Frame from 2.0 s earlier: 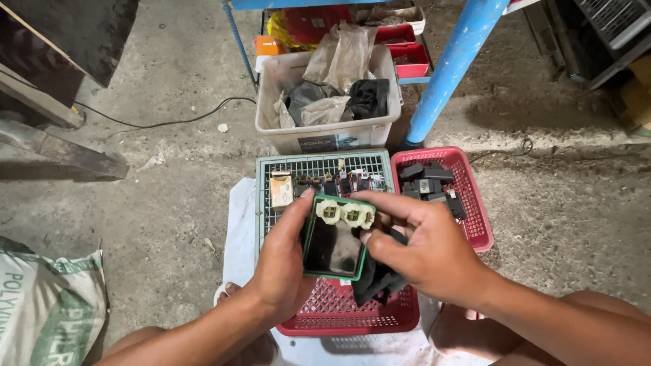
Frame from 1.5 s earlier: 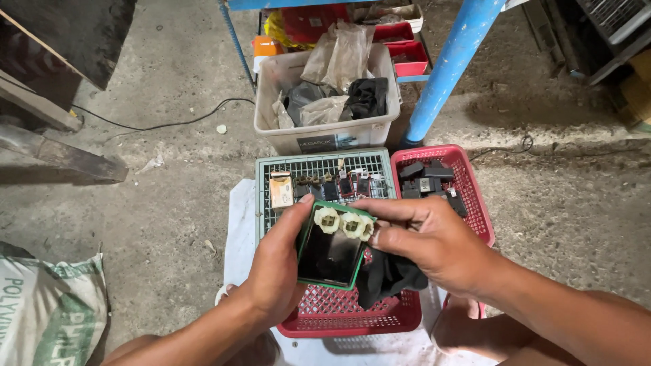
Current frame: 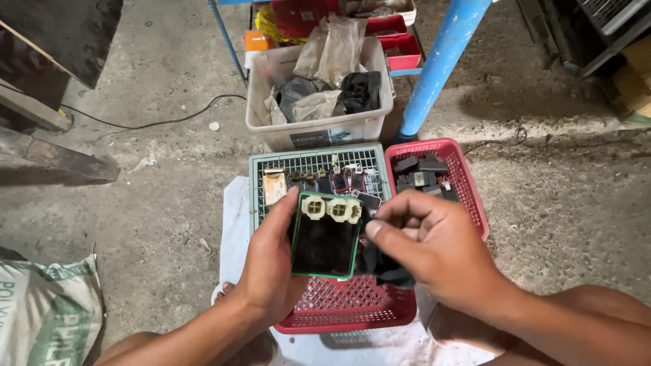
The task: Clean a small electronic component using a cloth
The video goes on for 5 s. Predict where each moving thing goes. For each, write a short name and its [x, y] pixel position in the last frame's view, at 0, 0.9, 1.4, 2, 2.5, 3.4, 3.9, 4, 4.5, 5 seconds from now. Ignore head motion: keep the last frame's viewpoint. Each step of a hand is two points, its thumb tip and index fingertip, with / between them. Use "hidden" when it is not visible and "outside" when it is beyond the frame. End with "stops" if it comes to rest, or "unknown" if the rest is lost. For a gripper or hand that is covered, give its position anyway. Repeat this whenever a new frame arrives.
green electronic module with white connectors: [327, 235] [331, 241] [329, 242] [330, 238] [324, 233] [330, 247] [329, 249] [326, 243] [337, 250] [334, 254]
black cloth: [384, 262] [384, 260] [375, 270] [376, 264] [367, 211] [370, 270] [377, 239] [370, 246] [362, 290] [377, 263]
left hand: [293, 191]/[337, 199] [302, 198]/[344, 206] [298, 196]/[340, 207] [295, 193]/[337, 201] [288, 191]/[334, 197] [301, 199]/[342, 215] [298, 200]/[343, 208] [291, 198]/[334, 209] [308, 202]/[350, 223] [308, 204]/[344, 224]
right hand: [377, 235]/[372, 227] [381, 231]/[372, 225] [373, 237]/[350, 207] [371, 224]/[354, 196] [360, 236]/[361, 221] [378, 235]/[357, 213] [392, 218]/[387, 203] [382, 244]/[378, 236] [381, 248]/[356, 218] [386, 239]/[360, 221]

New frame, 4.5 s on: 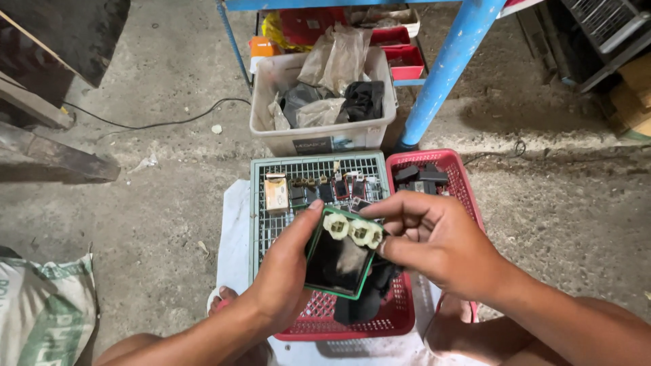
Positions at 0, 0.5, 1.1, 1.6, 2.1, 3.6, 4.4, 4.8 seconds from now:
green electronic module with white connectors: [342, 252] [339, 256] [335, 253] [334, 247] [336, 249] [330, 239] [336, 254] [335, 235]
black cloth: [366, 293] [382, 266] [378, 274] [378, 273] [382, 257] [358, 247] [376, 275] [383, 243]
left hand: [315, 204]/[355, 226] [314, 205]/[350, 226] [309, 202]/[347, 225] [306, 198]/[344, 215] [309, 201]/[344, 217] [301, 196]/[340, 206] [311, 203]/[351, 228] [300, 204]/[345, 202]
right hand: [386, 251]/[362, 221] [392, 243]/[366, 224] [388, 234]/[364, 223] [384, 247]/[361, 210] [390, 239]/[366, 219] [364, 266]/[352, 251] [387, 241]/[364, 224] [413, 205]/[394, 190]

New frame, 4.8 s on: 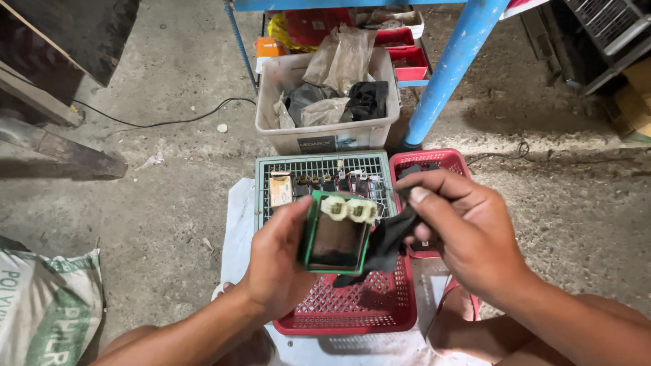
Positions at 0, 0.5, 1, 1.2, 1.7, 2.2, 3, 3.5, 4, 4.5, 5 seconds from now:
green electronic module with white connectors: [339, 232] [361, 223] [360, 226] [360, 222] [357, 231] [369, 242] [352, 239] [359, 243] [375, 237] [361, 225] [333, 223]
black cloth: [387, 240] [415, 230] [408, 294] [404, 281] [398, 251] [404, 254] [404, 260] [411, 259] [426, 265] [434, 243] [436, 272]
left hand: [305, 200]/[349, 199] [363, 267]/[358, 189] [366, 272]/[358, 193] [366, 270]/[356, 188] [331, 212]/[357, 213] [364, 241]/[383, 187] [341, 221]/[373, 191] [352, 236]/[381, 207] [376, 284]/[375, 200] [369, 267]/[358, 197] [334, 214]/[347, 196]
right hand: [417, 203]/[398, 187] [410, 226]/[399, 209] [391, 234]/[380, 209] [390, 225]/[380, 206] [390, 252]/[381, 228] [380, 248]/[396, 228] [398, 229]/[382, 217] [411, 219]/[404, 201] [405, 204]/[398, 207] [459, 174]/[439, 180] [437, 215]/[413, 200]

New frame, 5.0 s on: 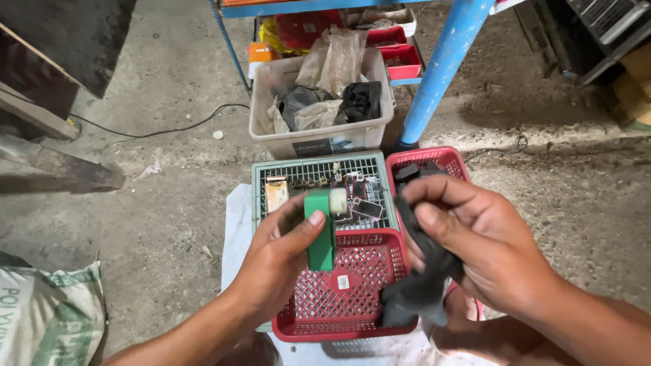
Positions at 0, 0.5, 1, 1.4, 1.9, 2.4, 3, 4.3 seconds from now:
green electronic module with white connectors: [321, 228] [373, 283] [323, 228] [324, 229] [331, 223] [343, 234] [358, 259] [360, 227]
black cloth: [423, 274] [412, 227] [364, 225] [378, 207] [374, 216] [370, 198] [387, 224] [397, 203]
left hand: [322, 218]/[336, 200] [359, 313]/[392, 247] [319, 241]/[330, 186] [320, 239]/[329, 188] [338, 254]/[327, 184] [357, 278]/[340, 199] [365, 306]/[362, 218] [381, 279]/[354, 178]
right hand: [423, 217]/[399, 203] [410, 188]/[389, 168] [381, 236]/[368, 229] [398, 191]/[387, 186] [395, 196]/[381, 200] [387, 255]/[362, 238] [376, 240]/[371, 261] [381, 238]/[359, 209]

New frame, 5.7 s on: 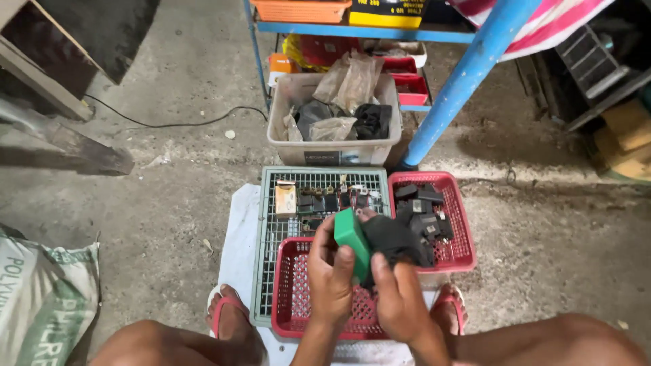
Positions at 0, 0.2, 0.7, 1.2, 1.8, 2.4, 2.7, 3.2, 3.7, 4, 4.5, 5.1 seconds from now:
green electronic module with white connectors: [352, 245] [354, 251] [355, 252] [352, 258] [366, 266] [342, 258] [311, 249] [345, 274] [329, 254] [350, 263] [361, 284] [363, 284]
black cloth: [393, 240] [394, 242] [386, 258] [383, 260] [386, 249] [386, 259] [349, 264] [369, 247] [393, 264] [398, 270] [399, 263] [402, 258]
left hand: [348, 249]/[345, 216] [351, 255]/[346, 223] [380, 281]/[346, 220] [377, 284]/[348, 230] [379, 291]/[369, 236] [324, 265]/[336, 226] [289, 248]/[304, 211] [341, 259]/[363, 238] [298, 242]/[329, 222] [336, 254]/[352, 225] [363, 271]/[372, 248] [361, 273]/[371, 255]
right hand: [380, 261]/[360, 256] [378, 268]/[357, 267] [402, 277]/[377, 252] [405, 285]/[377, 279] [403, 276]/[380, 264] [376, 285]/[368, 266] [338, 312]/[330, 272] [362, 269]/[358, 228] [388, 291]/[390, 269] [377, 293]/[381, 272] [374, 283]/[379, 271] [382, 263]/[380, 257]

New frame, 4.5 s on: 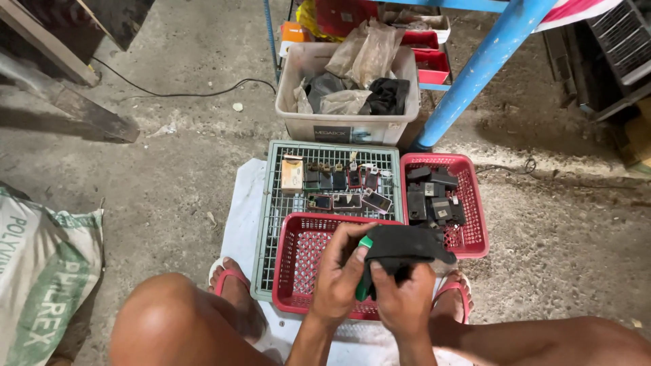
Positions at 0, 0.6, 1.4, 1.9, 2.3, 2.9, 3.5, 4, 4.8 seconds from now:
green electronic module with white connectors: [364, 266] [367, 266] [324, 236] [327, 225] [330, 235] [348, 276] [353, 271] [330, 253] [322, 240]
black cloth: [404, 248] [407, 243] [368, 254] [348, 269] [354, 262] [384, 256] [383, 247] [369, 250] [359, 254]
left hand: [367, 252]/[377, 229] [365, 255]/[376, 237] [296, 223]/[324, 198] [296, 228]/[322, 197] [319, 244]/[328, 201] [356, 265]/[360, 223] [355, 259]/[358, 225] [307, 238]/[332, 214] [296, 224]/[322, 215]
right hand: [377, 267]/[382, 255] [386, 246]/[384, 241] [351, 275]/[354, 230] [331, 294]/[341, 239] [350, 315]/[342, 246] [382, 293]/[358, 251] [385, 283]/[376, 285] [378, 295]/[379, 276] [358, 288]/[336, 244]

